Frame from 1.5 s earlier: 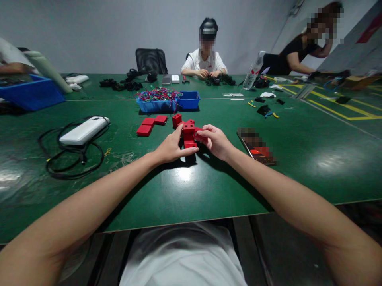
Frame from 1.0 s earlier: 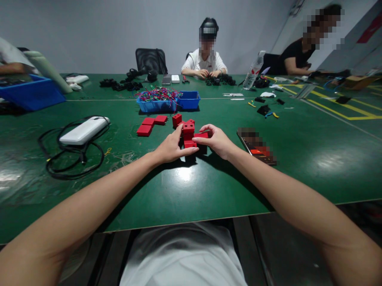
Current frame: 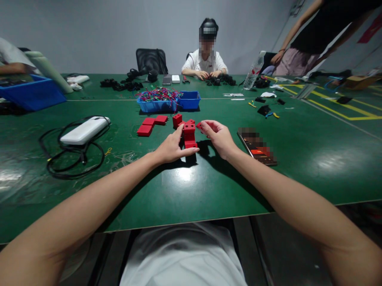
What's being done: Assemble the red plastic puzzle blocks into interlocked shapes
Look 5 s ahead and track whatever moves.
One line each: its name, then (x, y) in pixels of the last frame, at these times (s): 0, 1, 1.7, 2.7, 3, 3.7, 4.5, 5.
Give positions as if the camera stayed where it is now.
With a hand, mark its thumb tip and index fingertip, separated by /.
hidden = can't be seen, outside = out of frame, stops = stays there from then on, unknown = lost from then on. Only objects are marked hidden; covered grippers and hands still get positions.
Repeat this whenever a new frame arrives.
red notched puzzle block: (200, 127) (202, 131) (200, 137) (195, 138) stops
right hand: (200, 123)/(201, 125) (198, 125)/(203, 122) (200, 128)/(199, 126) (197, 133)/(196, 123) (195, 134)/(196, 123) (193, 130)/(196, 122) (192, 134)/(193, 125) (193, 134)/(194, 126)

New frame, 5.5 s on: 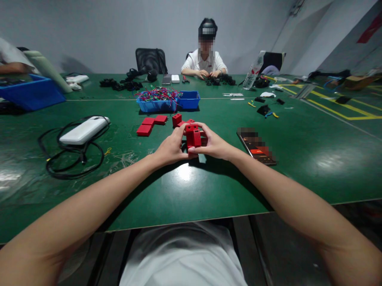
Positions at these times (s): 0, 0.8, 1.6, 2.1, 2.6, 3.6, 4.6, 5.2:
flat red puzzle block: (144, 130) hidden (177, 139) (178, 133) (185, 132) (199, 131) (204, 134) (206, 130)
left hand: (196, 156)/(193, 124) (168, 133)/(152, 140) (182, 141)/(179, 134) (184, 137)/(185, 127) (192, 161)/(192, 126) (192, 157)/(190, 126) stops
right hand: (190, 153)/(189, 125) (188, 155)/(188, 128) (185, 156)/(185, 127) (185, 156)/(186, 127) (186, 151)/(187, 126) (200, 127)/(199, 127) (197, 139)/(199, 131) (209, 121)/(204, 126)

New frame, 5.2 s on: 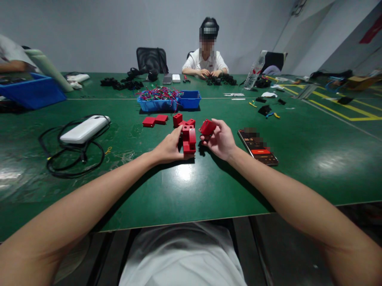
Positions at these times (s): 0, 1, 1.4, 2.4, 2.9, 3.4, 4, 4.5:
flat red puzzle block: (208, 129) (204, 133) (208, 137) (206, 130) (207, 134) (207, 133) (207, 137) (207, 136)
right hand: (211, 120)/(205, 125) (203, 129)/(204, 125) (206, 125)/(205, 126) (197, 134)/(204, 130) (201, 141)/(204, 132) (201, 139)/(205, 129) (208, 124)/(206, 128) (203, 127)/(204, 129)

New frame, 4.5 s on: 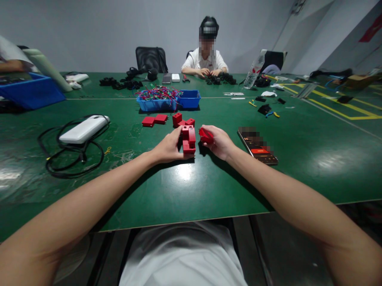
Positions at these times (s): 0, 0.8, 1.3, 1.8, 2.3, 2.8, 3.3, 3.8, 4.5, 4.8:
right hand: (202, 126)/(203, 129) (201, 140)/(202, 131) (208, 138)/(207, 128) (199, 135)/(206, 128) (196, 137)/(204, 133) (204, 140)/(201, 133) (205, 127)/(202, 129) (196, 135)/(200, 131) (203, 129)/(203, 131) (195, 128)/(197, 130)

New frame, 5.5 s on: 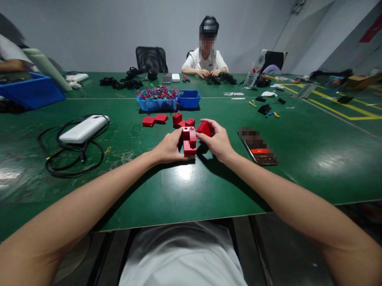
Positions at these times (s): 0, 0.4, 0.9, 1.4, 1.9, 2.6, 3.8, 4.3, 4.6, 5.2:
flat red puzzle block: (204, 130) (193, 139) (185, 154) (189, 146) (187, 154) (190, 139) stops
left hand: (194, 158)/(192, 133) (194, 156)/(194, 133) (195, 158)/(199, 140) (196, 159)/(198, 139) (195, 158)/(200, 137) (194, 159)/(196, 131) (194, 160)/(195, 131) (194, 161)/(195, 133) stops
right hand: (195, 133)/(200, 122) (187, 148)/(185, 123) (178, 168)/(170, 145) (182, 158)/(179, 131) (179, 163)/(173, 145) (185, 148)/(186, 124) (188, 149)/(186, 130) stops

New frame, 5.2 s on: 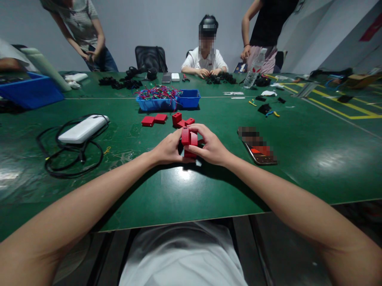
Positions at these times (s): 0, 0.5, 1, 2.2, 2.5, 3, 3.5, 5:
left hand: (194, 161)/(195, 135) (194, 161)/(195, 136) (193, 160)/(193, 133) (194, 160)/(193, 130) (194, 160)/(194, 127) (193, 159)/(189, 120) (193, 159)/(192, 123) (193, 158)/(193, 126)

